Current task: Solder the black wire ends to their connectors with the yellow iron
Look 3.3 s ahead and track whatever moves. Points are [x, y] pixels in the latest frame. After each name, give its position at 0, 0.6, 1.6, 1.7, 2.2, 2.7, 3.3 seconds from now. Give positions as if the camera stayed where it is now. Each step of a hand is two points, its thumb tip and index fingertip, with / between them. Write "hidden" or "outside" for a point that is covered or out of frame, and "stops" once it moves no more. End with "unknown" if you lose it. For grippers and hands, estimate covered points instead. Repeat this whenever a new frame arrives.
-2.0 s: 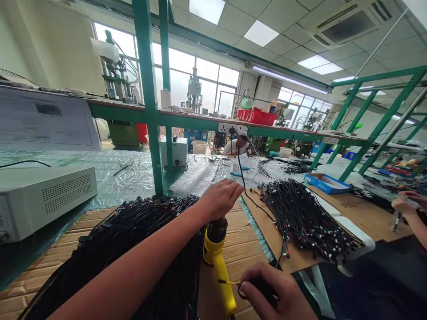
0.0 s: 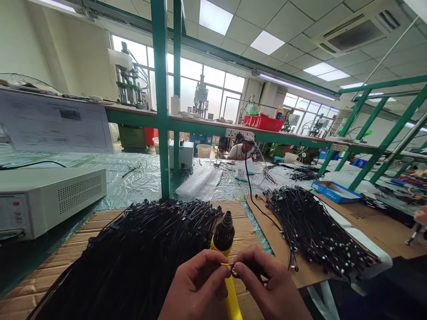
black cable with yellow wire end: [232, 268] [231, 271] [231, 252] [231, 253] [231, 254] [233, 246] [236, 230]
left hand: [230, 269]/[229, 268] [228, 272]/[227, 274] [216, 246]/[219, 249] [216, 246]/[220, 257] [217, 250]/[221, 255] [211, 239]/[219, 248] [215, 241]/[219, 241]
right hand: [238, 266]/[235, 273] [236, 269]/[234, 276] [236, 246]/[236, 260] [236, 248]/[236, 261] [237, 248]/[236, 261] [238, 242]/[237, 253] [239, 227]/[238, 235]

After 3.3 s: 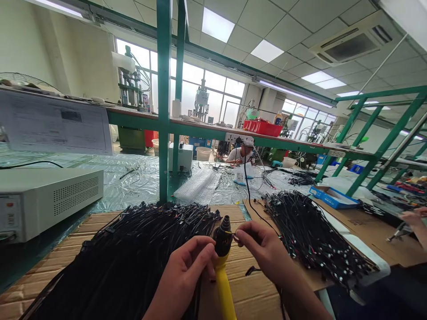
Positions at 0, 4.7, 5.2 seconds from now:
black cable with yellow wire end: [234, 236] [229, 319] outside
right hand: [238, 232]/[237, 241] outside/[236, 319] outside

